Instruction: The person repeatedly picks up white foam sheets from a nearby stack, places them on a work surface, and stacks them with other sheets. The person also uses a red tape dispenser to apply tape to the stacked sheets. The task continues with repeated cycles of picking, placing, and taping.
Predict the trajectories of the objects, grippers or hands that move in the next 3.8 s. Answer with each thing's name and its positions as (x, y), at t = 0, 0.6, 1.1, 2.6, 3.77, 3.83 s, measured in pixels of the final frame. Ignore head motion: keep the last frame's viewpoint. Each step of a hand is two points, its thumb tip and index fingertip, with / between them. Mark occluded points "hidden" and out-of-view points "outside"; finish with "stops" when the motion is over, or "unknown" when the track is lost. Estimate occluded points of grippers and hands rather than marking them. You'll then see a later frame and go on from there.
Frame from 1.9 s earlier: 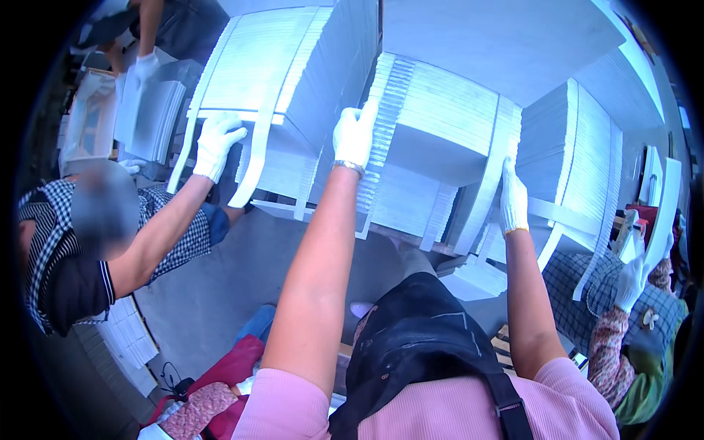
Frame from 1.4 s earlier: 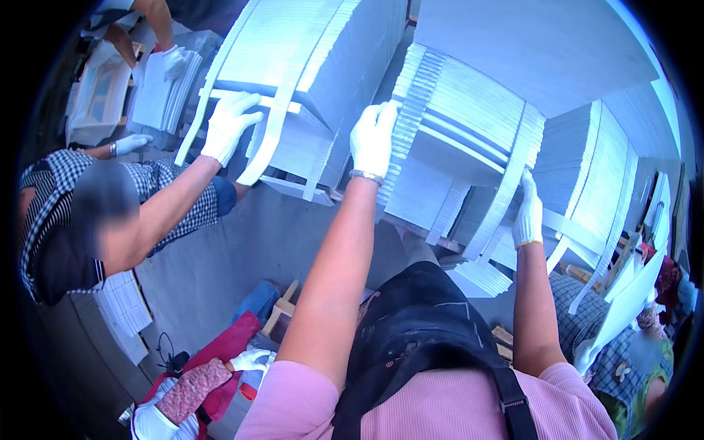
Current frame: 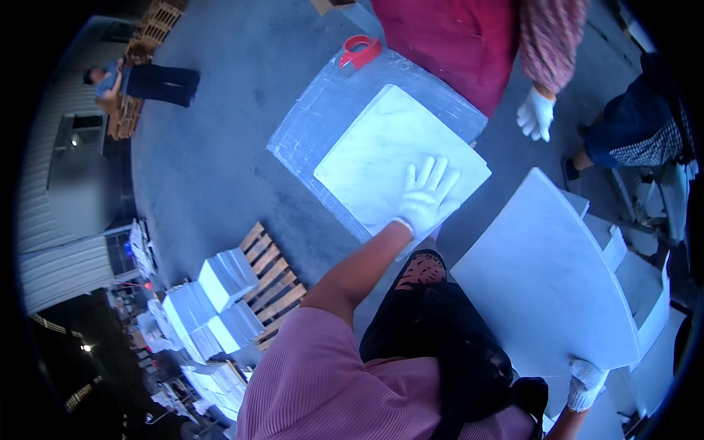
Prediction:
single white square sheet: (547, 280) (433, 230) (404, 159) (387, 166) hidden hidden
stack of white sheets: (398, 159) (398, 159) (398, 159) (393, 173) (349, 120) (351, 120)
left hand: (457, 193)/(452, 165) (362, 176)/(394, 183) (334, 174)/(342, 163) (351, 216)/(374, 207) (247, 171)/(269, 145) (248, 170)/(268, 142)
right hand: (590, 356)/(596, 343) (518, 262)/(512, 223) (445, 128)/(418, 115) (432, 114)/(427, 141) (342, 14)/(359, 42) (348, 21)/(354, 47)

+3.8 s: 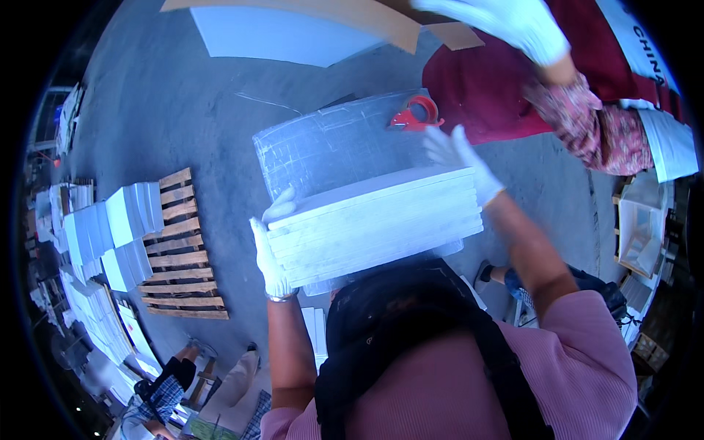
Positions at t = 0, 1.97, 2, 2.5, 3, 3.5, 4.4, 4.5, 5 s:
stack of white sheets: (376, 224) hidden hidden (377, 187) (387, 201) hidden hidden hidden hidden
white cardboard box: (308, 24) (308, 24) (308, 24) (396, 176) (387, 214) (375, 214) (357, 224) (350, 228) (335, 229)
left hand: (249, 219)/(286, 197) (264, 215)/(275, 193) (264, 214)/(275, 193) (269, 224)/(277, 205) (278, 231)/(274, 206) (277, 240)/(270, 212) (305, 244)/(291, 232) (307, 244)/(291, 232) (397, 195)/(411, 162)
right hand: (457, 128)/(428, 136) (471, 162)/(447, 151) (472, 163)/(448, 151) (518, 164)/(506, 151) (493, 177)/(489, 167) (476, 152)/(453, 144) (437, 208)/(402, 233) (425, 217)/(403, 211) (366, 233)/(364, 219)

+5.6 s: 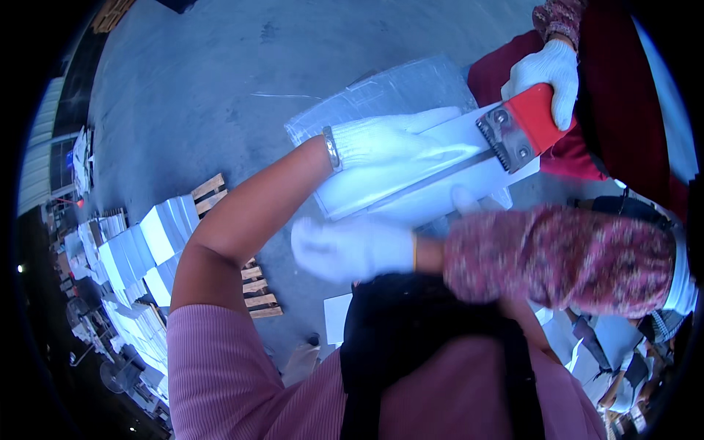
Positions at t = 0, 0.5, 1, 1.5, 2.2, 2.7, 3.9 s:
white cardboard box: (412, 181) (404, 193) (396, 193) (435, 170) (422, 175) (420, 181) (387, 126)
left hand: (437, 150)/(452, 123) (433, 153)/(447, 123) (441, 150)/(459, 124) (433, 147)/(443, 121) (437, 147)/(445, 121) (373, 245)/(376, 156) (323, 88)/(343, 64)
right hand: (309, 256)/(307, 241) (320, 245)/(330, 242) (295, 263)/(286, 251) (431, 193)/(393, 200) (461, 193)/(442, 193) (467, 180)/(458, 191) (424, 198)/(429, 195)

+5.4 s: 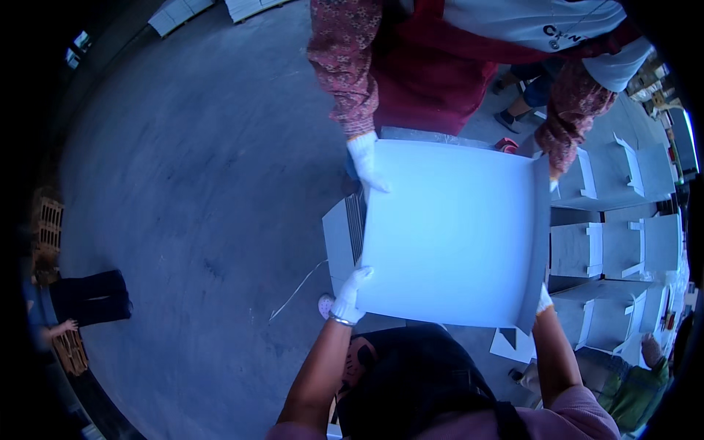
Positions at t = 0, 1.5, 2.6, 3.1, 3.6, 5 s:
white cardboard box: (453, 233) (494, 242) (418, 222) (425, 233) (427, 233) (431, 238)
left hand: (367, 271)/(376, 269) (476, 304)/(481, 253) (411, 199)/(397, 165) (409, 205)/(403, 169) (417, 203)/(390, 161) (412, 193)/(402, 158)
right hand: (531, 245)/(510, 246) (488, 302)/(517, 264) (442, 206)/(457, 165) (449, 218)/(468, 181) (468, 216)/(465, 188) (466, 210)/(467, 182)

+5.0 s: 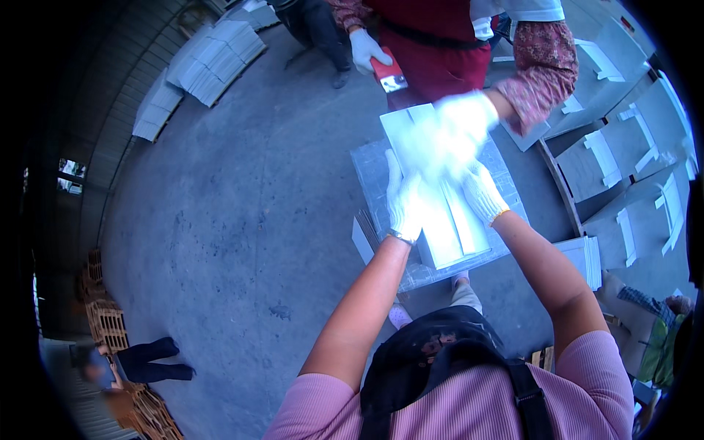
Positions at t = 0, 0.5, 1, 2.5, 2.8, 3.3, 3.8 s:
white cardboard box: (438, 192) (435, 198) (430, 185) (382, 225) (386, 221) (374, 221) (426, 300)
left hand: (410, 167)/(400, 151) (420, 142)/(406, 117) (471, 258)/(417, 213) (332, 242)/(355, 240) (337, 251)/(355, 245) (360, 281)/(373, 271) (419, 355)/(420, 329)
right hand: (452, 165)/(450, 149) (424, 134)/(417, 114) (431, 159)/(438, 136) (457, 215)/(445, 219) (462, 192)/(452, 200) (399, 161)/(394, 172) (376, 207)/(373, 211)

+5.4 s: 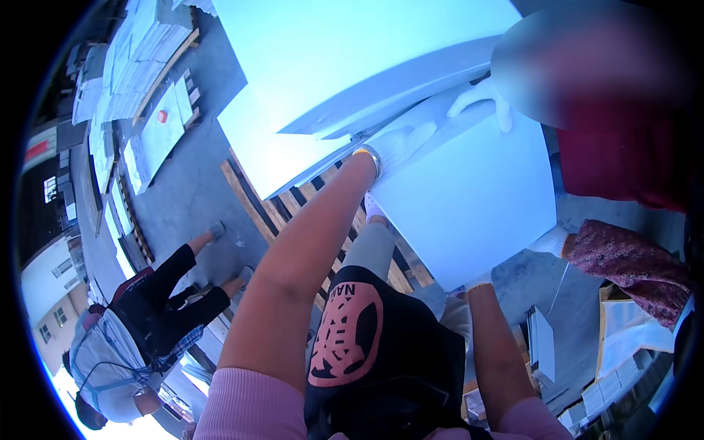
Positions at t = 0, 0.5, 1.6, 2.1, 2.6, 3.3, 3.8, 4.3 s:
white cardboard box: (468, 196) (463, 188) (459, 182) (461, 186) (461, 186) (461, 186) hidden hidden
left hand: (434, 133)/(420, 140) (400, 171)/(393, 151) (419, 241)/(437, 235) (338, 297)/(361, 278) (408, 329)/(424, 310) (399, 348)/(390, 332) (459, 427)/(459, 417) outside
right hand: (453, 252)/(460, 240) (460, 253)/(466, 241) (477, 225)/(477, 215) (527, 292)/(514, 285) (520, 388)/(514, 389) (408, 415)/(405, 412) outside/(379, 434) outside

